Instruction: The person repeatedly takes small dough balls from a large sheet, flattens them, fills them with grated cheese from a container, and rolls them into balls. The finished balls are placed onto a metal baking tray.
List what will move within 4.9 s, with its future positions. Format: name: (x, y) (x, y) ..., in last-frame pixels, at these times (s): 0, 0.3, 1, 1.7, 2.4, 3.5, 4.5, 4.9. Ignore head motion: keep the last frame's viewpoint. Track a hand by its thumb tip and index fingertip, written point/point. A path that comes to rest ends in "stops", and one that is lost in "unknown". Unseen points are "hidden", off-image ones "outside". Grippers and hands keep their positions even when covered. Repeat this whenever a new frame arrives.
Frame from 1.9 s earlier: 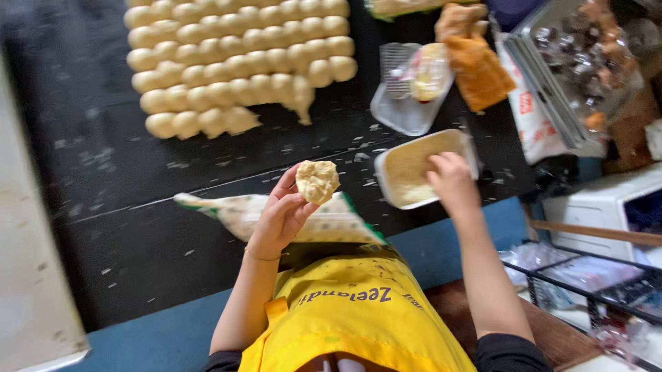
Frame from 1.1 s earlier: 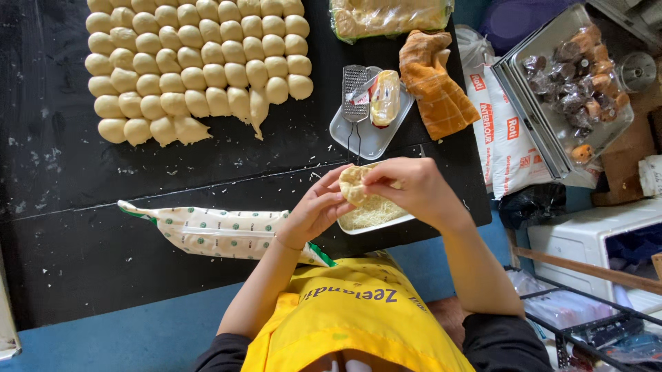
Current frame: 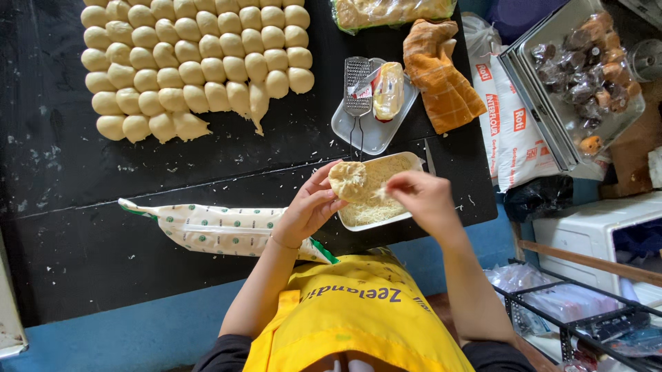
small dough ball: (349, 181) (353, 186) (355, 184) (364, 181) (372, 150) (315, 182) (16, 285) outside
left hand: (332, 193)/(339, 160) (340, 197)/(346, 164) (339, 193)/(346, 161) (348, 182)/(339, 157) (372, 178)/(361, 145) (321, 189)/(309, 182) (37, 285)/(33, 280) outside
right hand: (390, 195)/(386, 190) (357, 183)/(357, 176) (388, 180)/(375, 167) (385, 183)/(384, 170) (373, 163)/(371, 159) (327, 192)/(316, 189) (3, 291)/outside outside

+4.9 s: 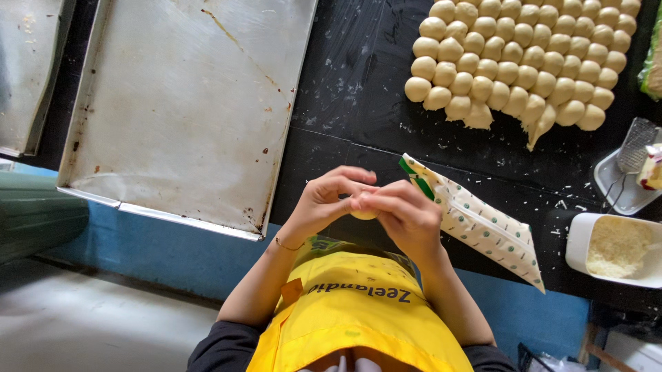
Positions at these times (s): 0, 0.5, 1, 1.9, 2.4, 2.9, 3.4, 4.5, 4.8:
small dough ball: (363, 208) (379, 203) (404, 258) (273, 205) (204, 164) (187, 145) (181, 142) (191, 146) (181, 138)
left hand: (362, 204)/(361, 198) (372, 202)/(364, 178) (401, 251)/(392, 225) (271, 207)/(271, 190) (201, 167)/(219, 147) (176, 145)/(206, 128) (176, 139)/(204, 120) (185, 146)/(210, 130) (181, 144)/(192, 115)
right hand: (357, 202)/(358, 198) (383, 208)/(377, 212) (406, 272)/(404, 275) (274, 203)/(263, 210) (193, 157)/(181, 155) (190, 142)/(172, 143) (179, 140)/(157, 136) (187, 141)/(173, 141) (181, 131)/(167, 132)

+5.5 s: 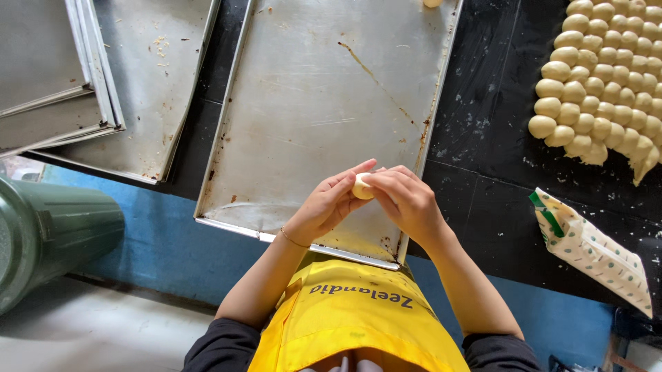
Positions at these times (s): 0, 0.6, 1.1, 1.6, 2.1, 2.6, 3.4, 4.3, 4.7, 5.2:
small dough ball: (363, 186) (368, 180) (365, 188) (357, 166) outside outside outside stops
small dough ball: (594, 153) (594, 153) (594, 153) (594, 153) (594, 153) (594, 153) hidden (580, 151) (575, 146) (547, 180)
left hand: (351, 175)/(371, 159) (356, 171)/(372, 159) (357, 157)/(379, 164) (370, 173)/(343, 154) (278, 185)/(253, 162) (255, 194)/(240, 181) (337, 175)/(331, 156) (513, 233)/(501, 220) (502, 230)/(488, 216) (566, 237)/(568, 216)
right hand: (370, 183)/(359, 178) (377, 176)/(367, 179) (378, 186)/(370, 187) (357, 168)/(353, 158) outside outside (640, 122)/(659, 106) (548, 155)/(562, 134) (554, 152)/(562, 141) (634, 249)/(645, 225)

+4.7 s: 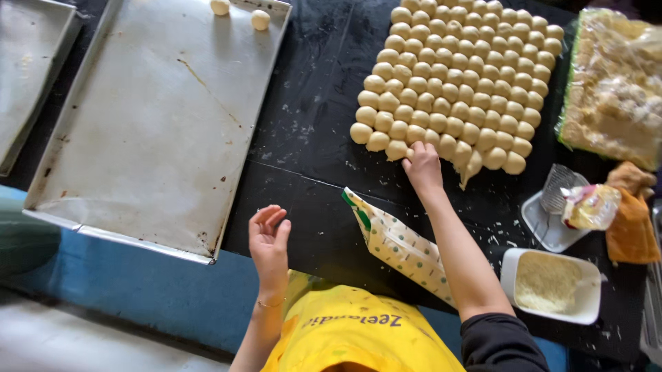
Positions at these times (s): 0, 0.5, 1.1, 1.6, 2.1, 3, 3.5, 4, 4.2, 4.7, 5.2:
small dough ball: (416, 154) (375, 183) (320, 223) (311, 216) (319, 218) (312, 224) (317, 204) (330, 218) (320, 203) (340, 197) (346, 201)
white and green dotted filling bag: (403, 248) (403, 248) (403, 248) (403, 248) (403, 248) (403, 248) (403, 248) (403, 248) (423, 262) stops
left hand: (287, 222)/(270, 207) (340, 229)/(341, 208) (319, 222)/(315, 210) (297, 204)/(283, 175) (313, 216)/(312, 195) (303, 227)/(306, 211) (312, 201)/(317, 194) (309, 212)/(317, 208) (301, 199)/(309, 195) (334, 199)/(333, 189) (338, 203)/(339, 193)
right hand: (407, 161)/(413, 151) (405, 241)/(401, 215) (324, 226)/(333, 214) (318, 191)/(330, 182) (323, 196)/(323, 189) (317, 232)/(320, 222) (311, 234)/(308, 224) (347, 224)/(361, 202) (356, 226)/(373, 195) (358, 220)/(353, 215) (363, 219)/(355, 214)

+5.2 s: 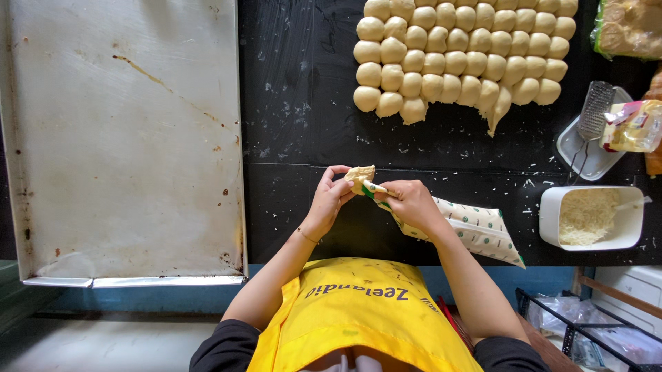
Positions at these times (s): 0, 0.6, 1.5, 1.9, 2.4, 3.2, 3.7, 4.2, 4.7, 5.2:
small dough ball: (360, 179) (339, 157) (548, 197) (564, 196) (582, 211) (579, 214) (573, 216) (655, 215) (611, 198) (464, 196)
left hand: (352, 182)/(349, 169) (321, 173)/(327, 149) (521, 199)/(530, 175) (539, 197)/(549, 174) (561, 212)/(573, 190) (557, 212)/(570, 190) (557, 207)/(559, 182) (651, 204)/(631, 174) (574, 193)/(553, 158) (435, 185)/(431, 159)
right hand: (384, 197)/(375, 194) (416, 195)/(413, 177) (565, 215)/(562, 211) (629, 226)/(644, 216) (634, 223)/(649, 223) (624, 227)/(623, 207) (577, 220)/(586, 210) (623, 215)/(647, 206) (623, 203)/(627, 194) (466, 203)/(477, 182)

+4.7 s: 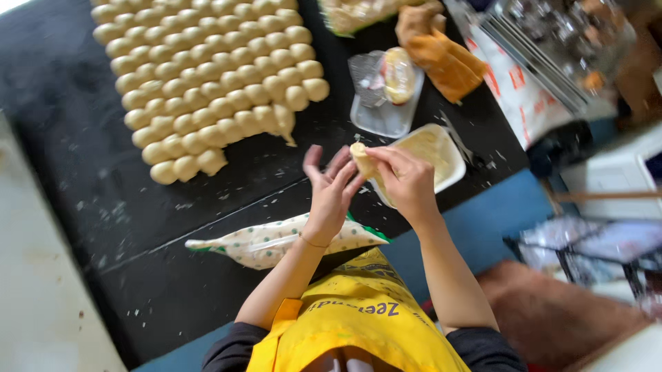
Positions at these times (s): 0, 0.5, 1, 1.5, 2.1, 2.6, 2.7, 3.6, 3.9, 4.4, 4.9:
small dough ball: (362, 159) (221, 219) (51, 306) (16, 316) outside outside outside outside outside (5, 343) (2, 371)
left hand: (351, 166)/(326, 145) (225, 220)/(214, 200) (78, 299)/(61, 278) outside outside (3, 359)/outside (4, 356)/outside outside outside (23, 343)/(36, 312) (13, 359)/(34, 328)
right hand: (371, 159)/(364, 152) (212, 232)/(198, 213) (44, 316)/(20, 322) outside outside outside outside outside outside outside outside

